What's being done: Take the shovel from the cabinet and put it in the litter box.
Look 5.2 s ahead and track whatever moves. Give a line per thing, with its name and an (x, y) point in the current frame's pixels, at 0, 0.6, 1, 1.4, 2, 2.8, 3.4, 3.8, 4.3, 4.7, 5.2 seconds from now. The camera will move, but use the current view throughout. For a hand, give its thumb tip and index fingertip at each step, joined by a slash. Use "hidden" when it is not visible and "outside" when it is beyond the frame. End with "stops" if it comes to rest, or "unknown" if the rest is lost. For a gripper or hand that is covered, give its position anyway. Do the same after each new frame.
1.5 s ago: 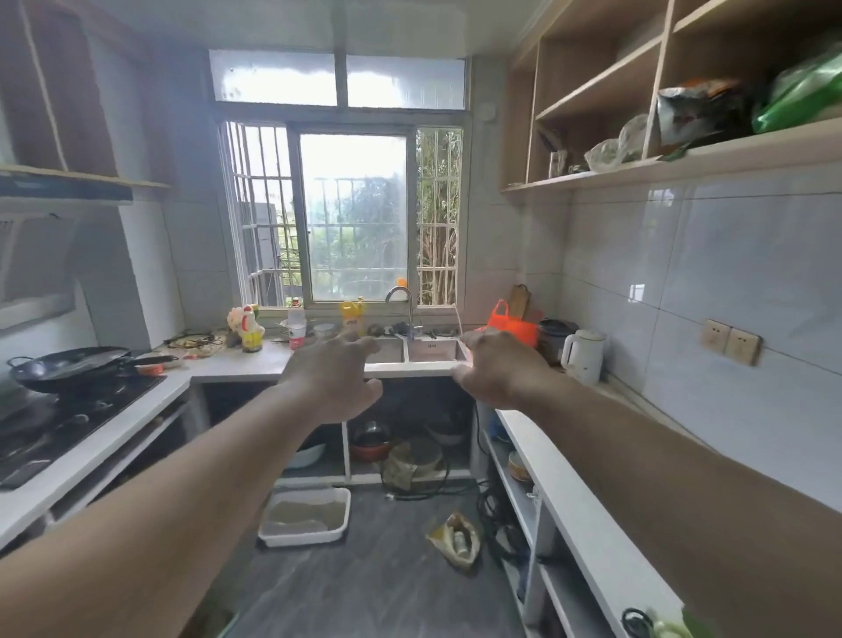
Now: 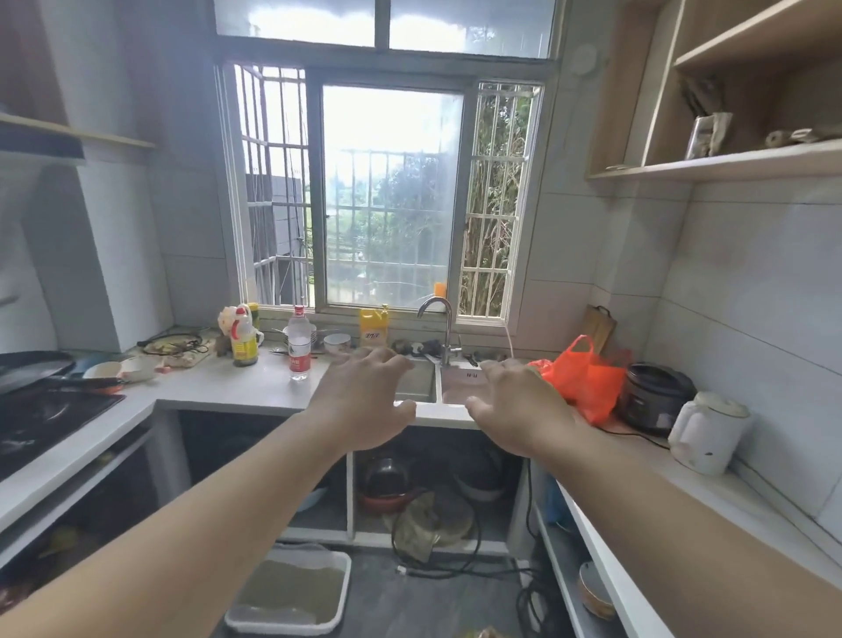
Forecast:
left hand: (417, 398)/(416, 355) (371, 341)/(366, 318) (218, 383)/(206, 362) (21, 442)/(5, 419) outside outside outside outside outside outside outside
right hand: (473, 397)/(483, 375) (403, 333)/(401, 313) (247, 356)/(247, 342) (69, 384)/(64, 363) outside outside outside outside outside outside outside

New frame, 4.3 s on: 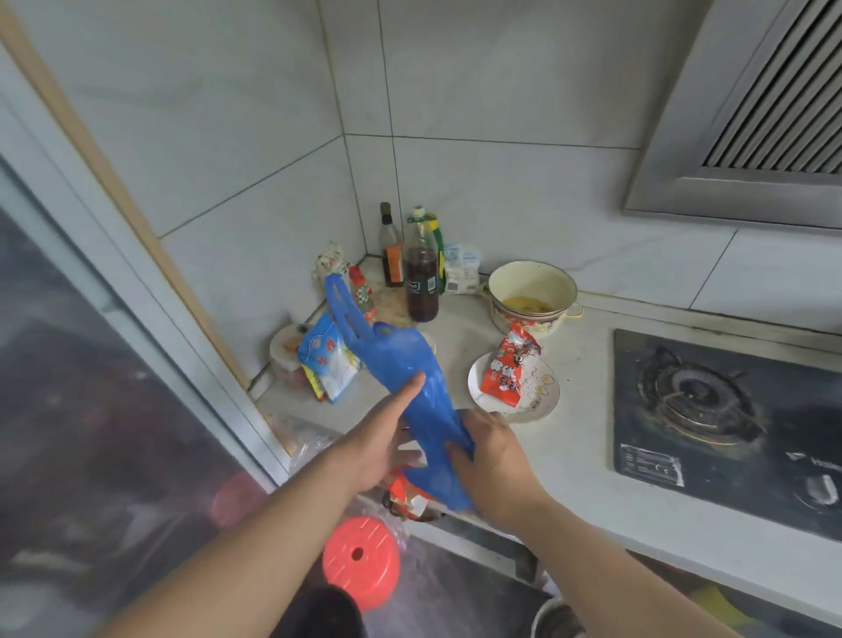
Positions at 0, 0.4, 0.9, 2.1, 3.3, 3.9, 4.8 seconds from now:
blue plastic bag: (414, 388) (442, 397) (431, 259) outside outside outside (279, 247)
white slotted litter shovel: hidden hidden outside outside outside outside (329, 176)
left hand: (426, 375)/(444, 398) (468, 389)/(457, 382) (477, 223)/(463, 211) outside outside outside (320, 220)/(317, 228)
right hand: (459, 447)/(458, 446) (472, 471)/(485, 472) (485, 282)/(480, 270) outside outside outside (361, 287)/(359, 242)

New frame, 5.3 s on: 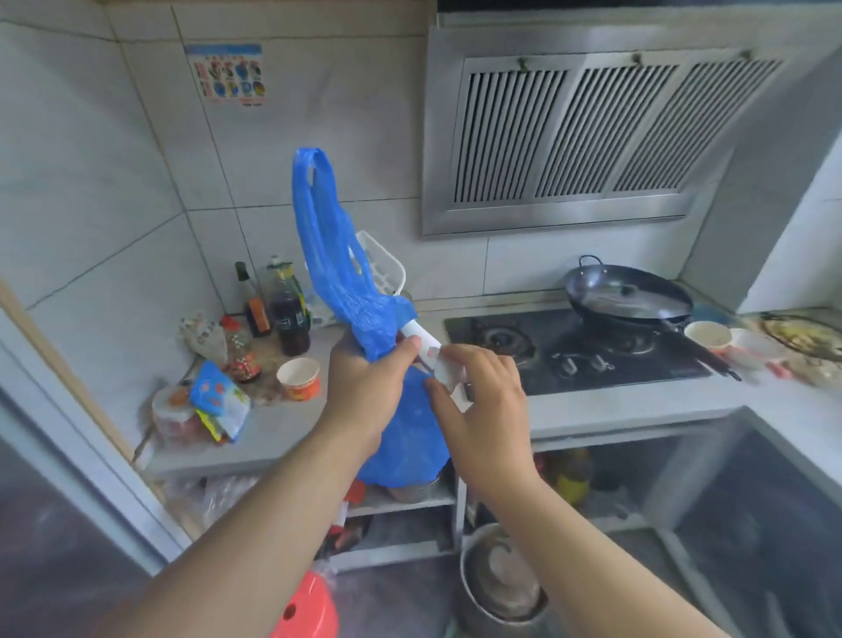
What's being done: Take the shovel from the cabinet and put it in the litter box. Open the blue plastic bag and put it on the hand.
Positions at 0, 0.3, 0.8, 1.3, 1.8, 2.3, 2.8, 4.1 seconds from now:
blue plastic bag: (385, 355) (400, 412) (518, 597) outside outside outside outside outside
white slotted litter shovel: (401, 313) (424, 360) (555, 528) outside outside outside outside outside
left hand: (418, 340)/(408, 334) (432, 403)/(424, 393) (568, 628)/(567, 620) outside outside outside outside outside
right hand: (432, 385)/(436, 355) (440, 448)/(459, 408) outside/(557, 615) outside outside outside outside outside

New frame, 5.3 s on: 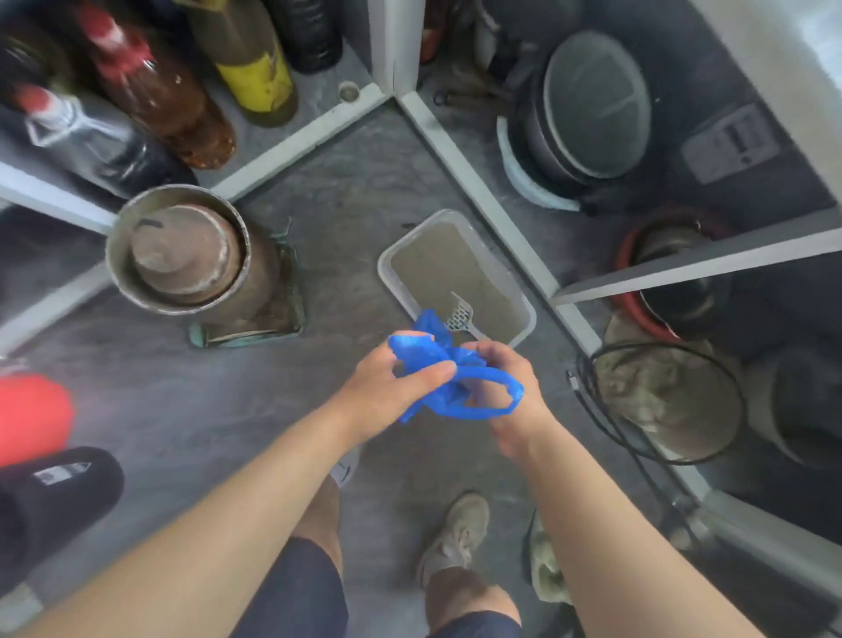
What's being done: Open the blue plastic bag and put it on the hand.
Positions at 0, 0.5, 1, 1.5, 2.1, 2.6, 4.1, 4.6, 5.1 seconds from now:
blue plastic bag: (447, 372) (489, 460) (418, 442) (405, 397) (409, 387) (402, 393) (421, 396) (424, 407) (426, 402)
left hand: (452, 372)/(439, 349) (492, 477)/(478, 469) (428, 425)/(422, 408) (403, 377)/(399, 376) (386, 353)/(388, 352) (379, 366)/(377, 365) (419, 368)/(417, 368) (410, 363)/(418, 359) (409, 362)/(411, 368)
right hand: (456, 375)/(455, 358) (505, 468)/(502, 442) (425, 444)/(426, 424) (418, 415)/(418, 385) (435, 410)/(426, 384) (438, 386)/(433, 387) (450, 380)/(451, 375) (449, 381)/(446, 381) (464, 377)/(453, 373)

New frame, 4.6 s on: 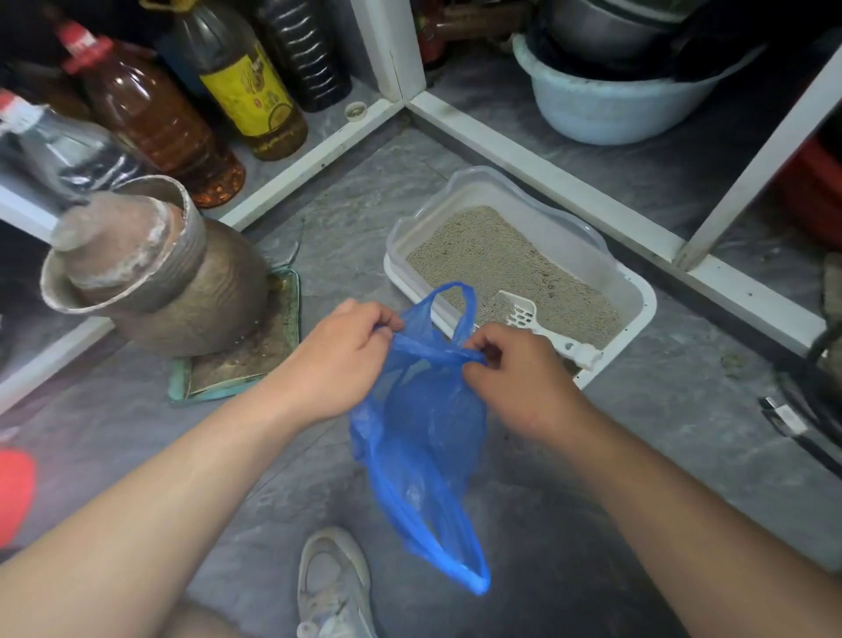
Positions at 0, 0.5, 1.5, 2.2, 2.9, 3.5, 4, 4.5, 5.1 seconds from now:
blue plastic bag: (424, 428) (426, 415) (415, 398) (416, 444) (412, 444) (445, 420) (456, 422) (410, 411) (431, 413)
left hand: (383, 328)/(403, 325) (378, 323)/(383, 335) (401, 361)/(377, 292) (394, 394)/(411, 375) (380, 328)/(376, 320) (429, 355)/(384, 240) (438, 383)/(433, 304) (369, 359)/(394, 341) (375, 368)/(380, 374)
right hand: (472, 369)/(465, 366) (506, 362)/(477, 348) (504, 342)/(495, 353) (436, 377)/(442, 386) (441, 374)/(434, 381) (465, 339)/(458, 348) (471, 333)/(466, 333) (417, 376)/(431, 315) (435, 414)/(436, 397)

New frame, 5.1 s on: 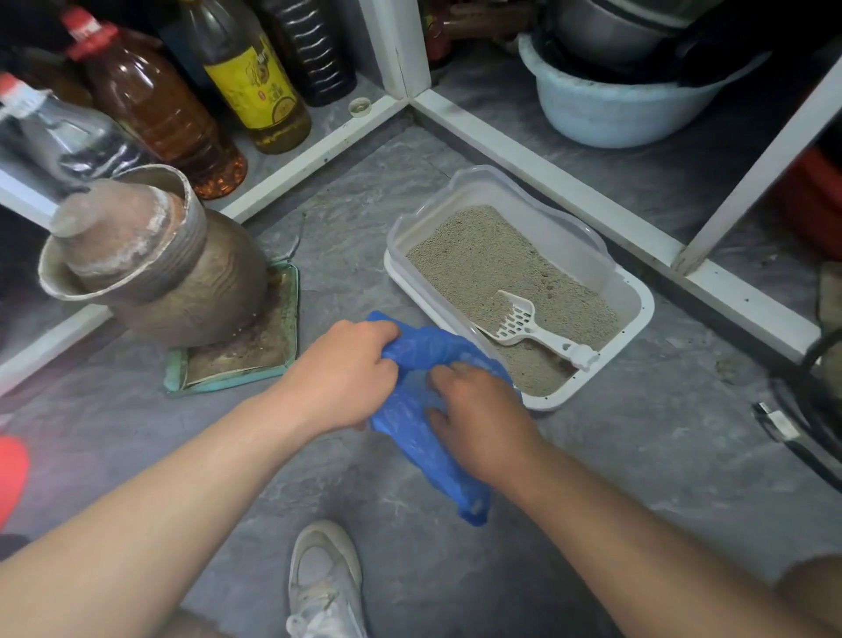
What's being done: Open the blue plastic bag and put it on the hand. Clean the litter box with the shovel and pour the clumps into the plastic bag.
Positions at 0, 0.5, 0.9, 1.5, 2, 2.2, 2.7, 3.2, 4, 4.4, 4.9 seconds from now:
blue plastic bag: (428, 408) (447, 432) (432, 412) (431, 346) (362, 336) (354, 328) (379, 334) stops
white slotted litter shovel: (530, 330) (530, 330) (530, 330) (530, 330) (520, 321) (517, 320) (517, 322) (513, 323) (501, 332) (503, 324) (539, 315)
left hand: (373, 362)/(377, 368) (393, 371)/(400, 343) (338, 336)/(381, 292) (380, 343)/(380, 322) (328, 335)/(289, 351) (350, 361)/(320, 375) (394, 361)/(395, 361) (460, 317)/(450, 338) (463, 317)/(446, 320) (442, 318)/(438, 313) (387, 356)/(385, 328)
right hand: (431, 409)/(432, 392) (393, 436)/(403, 379) (388, 402)/(381, 351) (550, 327)/(551, 307) (528, 340)/(543, 324) (523, 342)/(538, 324) (536, 345)/(545, 337) (545, 350)/(547, 347) (515, 366)/(523, 360) (520, 349)/(529, 349) (561, 328)/(567, 335)

